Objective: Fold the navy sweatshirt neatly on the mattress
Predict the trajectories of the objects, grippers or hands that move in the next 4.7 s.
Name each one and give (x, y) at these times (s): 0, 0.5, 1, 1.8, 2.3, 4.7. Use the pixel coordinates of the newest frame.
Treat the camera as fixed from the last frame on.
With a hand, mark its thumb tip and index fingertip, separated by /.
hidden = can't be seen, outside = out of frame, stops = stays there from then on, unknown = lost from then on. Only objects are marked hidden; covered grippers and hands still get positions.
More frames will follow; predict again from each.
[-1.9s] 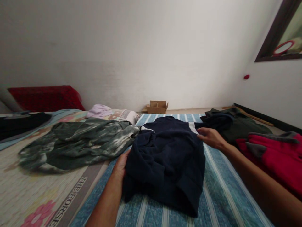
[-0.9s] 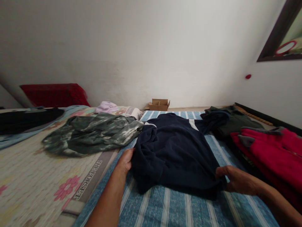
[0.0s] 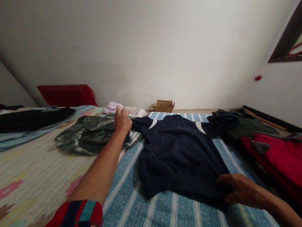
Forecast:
left hand: (126, 118)/(127, 112) (148, 158)/(149, 161) unknown
right hand: (231, 199)/(219, 188) (240, 203)/(221, 190) (234, 195)/(226, 193) (239, 203)/(226, 194) (188, 200)/(182, 195) (192, 204)/(184, 192)

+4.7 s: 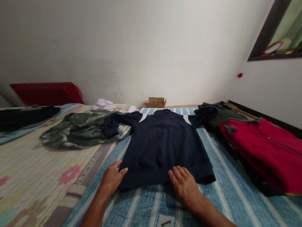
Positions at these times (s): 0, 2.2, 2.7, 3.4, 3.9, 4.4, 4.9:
left hand: (126, 167)/(124, 161) (157, 122)/(157, 123) (148, 117)/(147, 117) (153, 112)/(153, 111) (155, 118)/(154, 118) (151, 119)/(152, 120) (152, 129)/(150, 127)
right hand: (175, 180)/(168, 172) (179, 134)/(177, 134) (181, 115)/(183, 117) (187, 114)/(188, 114) (187, 114)/(187, 114) unknown

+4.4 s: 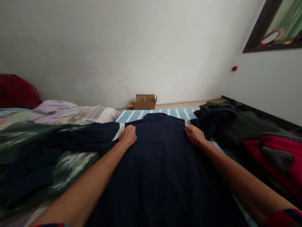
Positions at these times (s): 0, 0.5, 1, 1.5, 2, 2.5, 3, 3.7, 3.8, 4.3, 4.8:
navy sweatshirt with white shoulder panels: (158, 163) (159, 170) (160, 170) (160, 171) (162, 171) (160, 171) (161, 176) stops
left hand: (135, 132)/(136, 131) (135, 153)/(132, 147) (124, 176)/(121, 167) (111, 190)/(113, 177) (130, 193)/(129, 183) outside/(182, 204) outside/(182, 206) outside/(184, 215) outside/(184, 215) (154, 177)/(156, 180) (143, 164)/(146, 160)

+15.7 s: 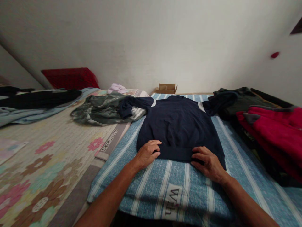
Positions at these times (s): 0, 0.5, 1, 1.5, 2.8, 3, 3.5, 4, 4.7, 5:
navy sweatshirt with white shoulder panels: (177, 124) (178, 125) (178, 124) (178, 126) (178, 124) (177, 124) (175, 124) (175, 125) (172, 126) (172, 127)
left hand: (158, 153)/(159, 154) (158, 148)/(160, 149) (159, 147)/(160, 149) (158, 147)/(160, 149) (154, 138)/(158, 135) (169, 142)/(169, 136) (170, 142)/(168, 136) (168, 141)/(169, 136) (206, 142)/(201, 134) (206, 144)/(202, 135)
right hand: (193, 162)/(192, 160) (194, 161)/(191, 161) (178, 164)/(176, 165) (164, 160)/(162, 160) (190, 157)/(186, 159) (209, 160)/(204, 162) (214, 163)/(211, 167) (211, 163)/(210, 168) (214, 129)/(216, 131) (210, 127)/(213, 131)

